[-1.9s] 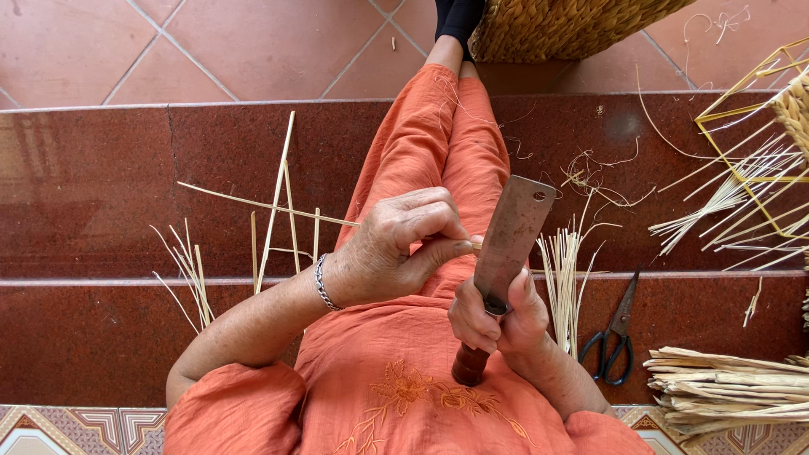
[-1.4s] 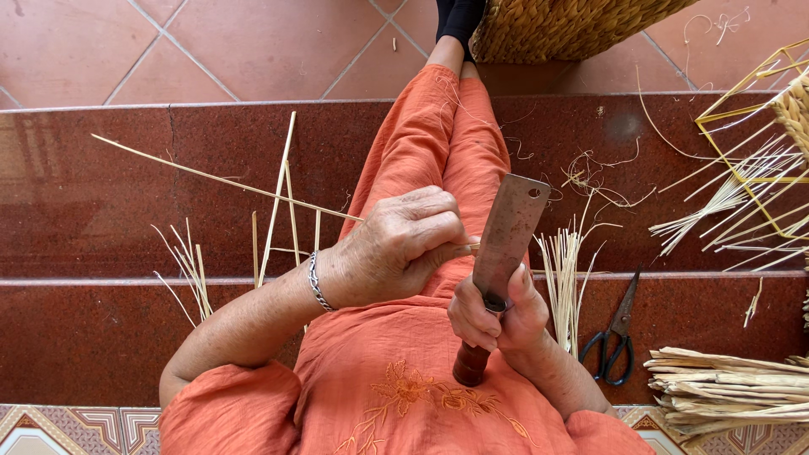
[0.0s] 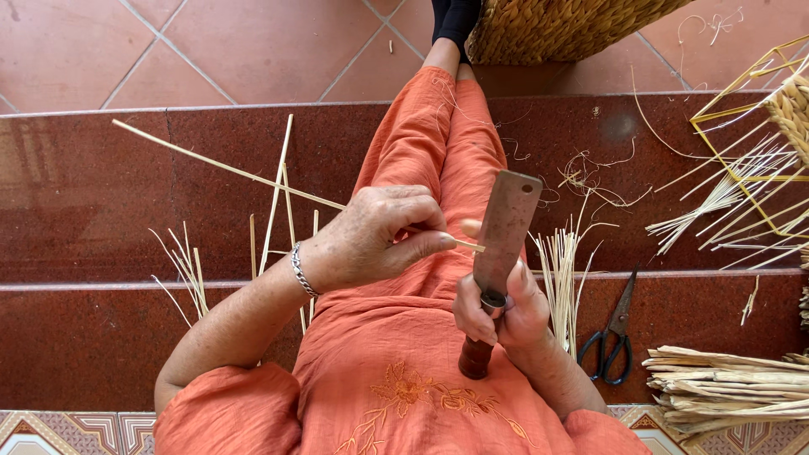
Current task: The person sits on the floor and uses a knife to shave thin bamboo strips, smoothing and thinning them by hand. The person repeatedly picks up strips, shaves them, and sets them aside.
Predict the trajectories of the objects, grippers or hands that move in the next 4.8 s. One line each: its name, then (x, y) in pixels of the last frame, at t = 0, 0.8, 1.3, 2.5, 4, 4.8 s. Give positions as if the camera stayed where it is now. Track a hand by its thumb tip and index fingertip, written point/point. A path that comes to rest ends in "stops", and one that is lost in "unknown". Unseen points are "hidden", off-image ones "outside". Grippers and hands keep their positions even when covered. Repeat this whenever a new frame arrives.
cleaver knife with wooden handle: (496, 272) (479, 267) (471, 236) (438, 228) hidden (612, 266)
pale bamboo strip: (301, 193) (290, 215) (304, 191) (287, 228) (260, 238) (406, 327)
left hand: (451, 245)/(433, 234) (454, 248)/(429, 242) (444, 212)/(417, 205) (402, 221)/(390, 218) (369, 412)/(386, 395) (409, 346)/(372, 318)
right hand: (530, 262)/(468, 231) (510, 252)/(449, 242) (498, 217)/(439, 190) (451, 217)/(412, 203) unknown

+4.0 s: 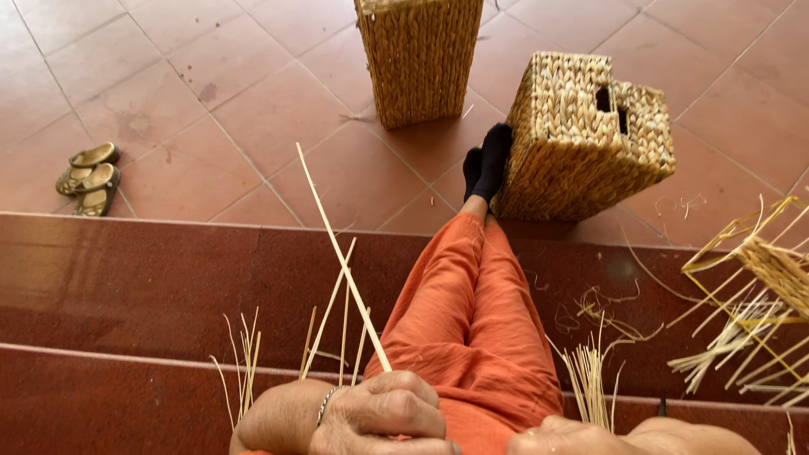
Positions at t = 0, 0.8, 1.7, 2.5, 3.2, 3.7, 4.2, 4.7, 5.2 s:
cleaver knife with wooden handle: hidden (628, 344) (575, 360) (531, 284) (547, 263) (488, 300) (504, 280) (512, 271) (516, 272)
pale bamboo strip: (358, 297) (465, 377) (470, 317) (462, 283) (460, 264) (496, 273) (477, 257) stops
left hand: outside/(443, 449) (468, 393)/(437, 369) (462, 322)/(455, 316) (458, 292)/(456, 289) (444, 275)/(447, 271) (456, 277)/(453, 271) (451, 267)/(453, 264) stops

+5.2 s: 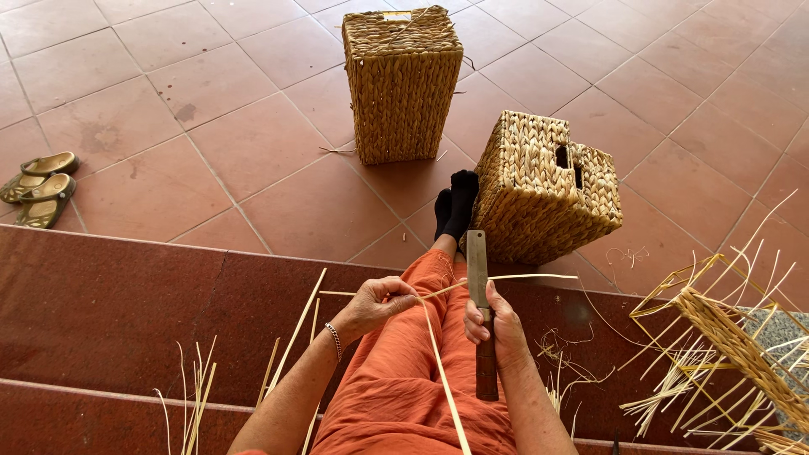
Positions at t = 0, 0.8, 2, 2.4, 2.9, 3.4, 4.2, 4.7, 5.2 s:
cleaver knife with wooden handle: (482, 311) (455, 321) (465, 313) (451, 314) (457, 311) (463, 307) (470, 308) (453, 317) (452, 324)
pale bamboo strip: (440, 292) (471, 284) (483, 268) (474, 279) (475, 278) (485, 275) (497, 284) (506, 271) (513, 272)
left hand: (419, 301)/(422, 299) (426, 293)/(425, 294) (426, 279)/(427, 279) (429, 287)/(428, 285) (431, 288)/(430, 286) (431, 287)/(425, 285) (438, 287)/(435, 285) (443, 290)/(442, 287) (441, 294)/(437, 298)
right hand: (495, 278)/(465, 279) (466, 291)/(436, 295) (476, 278)/(443, 278) (456, 280)/(430, 287) (462, 272)/(437, 278) (467, 265)/(450, 277) (476, 263)/(450, 262) (455, 271)/(431, 287) (460, 284)/(427, 284)

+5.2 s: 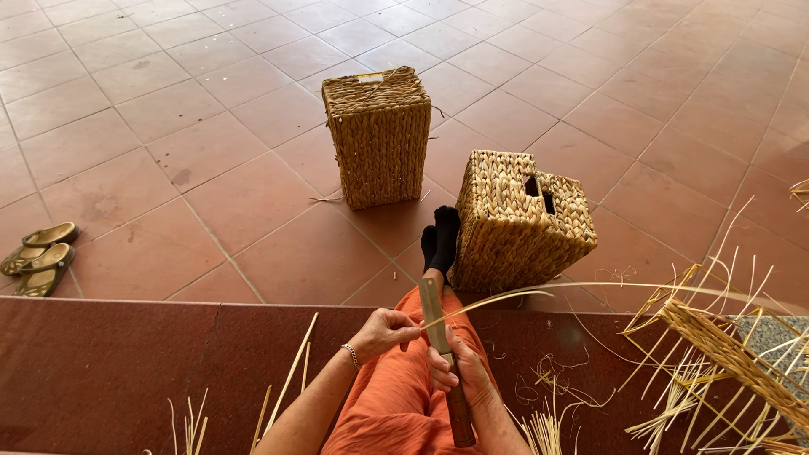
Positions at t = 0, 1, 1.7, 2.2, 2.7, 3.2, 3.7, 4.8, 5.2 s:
cleaver knife with wooden handle: (445, 358) (404, 394) (377, 416) (454, 385) (473, 365) (475, 365) (472, 372) (474, 369) (434, 395)
pale bamboo strip: (496, 298) (476, 279) (459, 245) (217, 386) outside outside outside outside (267, 454)
left hand: (432, 328)/(428, 333) (424, 332)/(417, 326) (420, 290)/(425, 286) (199, 439)/(198, 432) outside outside (290, 434)/(277, 428) outside outside
right hand: (449, 317)/(417, 319) (390, 351)/(380, 367) (357, 384)/(347, 400) (451, 343)/(420, 351) (471, 331)/(443, 340) (474, 330)/(439, 338) (472, 336)/(436, 342) (475, 333)/(439, 341) (417, 390)/(409, 363)

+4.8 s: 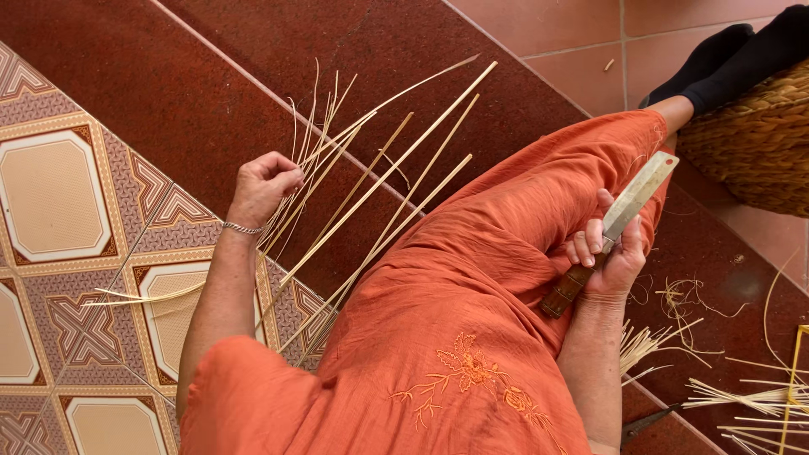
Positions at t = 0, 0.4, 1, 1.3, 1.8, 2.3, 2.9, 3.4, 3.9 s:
cleaver knife with wooden handle: (609, 235) (567, 238) (595, 423) (585, 410) (661, 395) (632, 295) (637, 291) (624, 284) (593, 277)
pale bamboo strip: (310, 158) (386, 168) (525, 331) (572, 387) hidden hidden hidden hidden hidden
bunch of thin bamboo shavings: (276, 227) (276, 227) (276, 227) (276, 227) (324, 129) (309, 165) (267, 186) (281, 180) (281, 180)
tan bamboo strip: (335, 215) (335, 215) (335, 215) (335, 215) (335, 215) (335, 215) (335, 215) (335, 215) (314, 191)
left hand: (304, 169)/(303, 172) (369, 184)/(371, 181) (462, 204)/(486, 191) (392, 128)/(401, 121) (342, 145)/(338, 146) (326, 174)/(322, 173) (274, 184)/(275, 175) (378, 154)/(368, 150) (395, 136)/(392, 143)
right hand: (649, 206)/(601, 183) (554, 221)/(568, 190) (568, 343)/(571, 335) (574, 397)/(578, 397) (653, 373)/(657, 361) (658, 290)/(618, 276) (644, 284)/(618, 272) (658, 270)/(608, 254) (621, 262)/(575, 240)

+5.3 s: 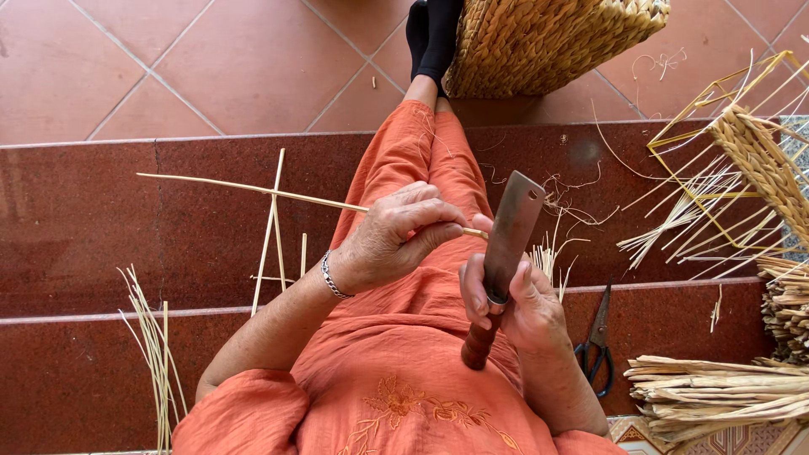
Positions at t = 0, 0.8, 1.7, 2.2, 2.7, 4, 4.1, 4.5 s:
cleaver knife with wooden handle: (502, 269) (490, 290) (476, 290) (470, 278) (452, 256) (450, 267) (429, 273) (440, 267)
tan bamboo strip: (316, 201) (324, 199) (296, 207) (274, 227) (265, 250) (290, 245) (339, 261) (372, 275)
left hand: (460, 235)/(458, 224) (452, 259)/(457, 252) (452, 271)/(445, 262) (430, 257)/(414, 255) (438, 262)/(426, 261) (375, 247)/(362, 252) (390, 258)/(373, 265) (420, 265)/(406, 266)
right hand: (537, 266)/(479, 215) (519, 288)/(464, 247) (506, 288)/(462, 256) (491, 272)/(434, 247) (470, 240)/(422, 224) (468, 260)/(423, 242) (464, 270)/(415, 250) (460, 256)/(423, 248)

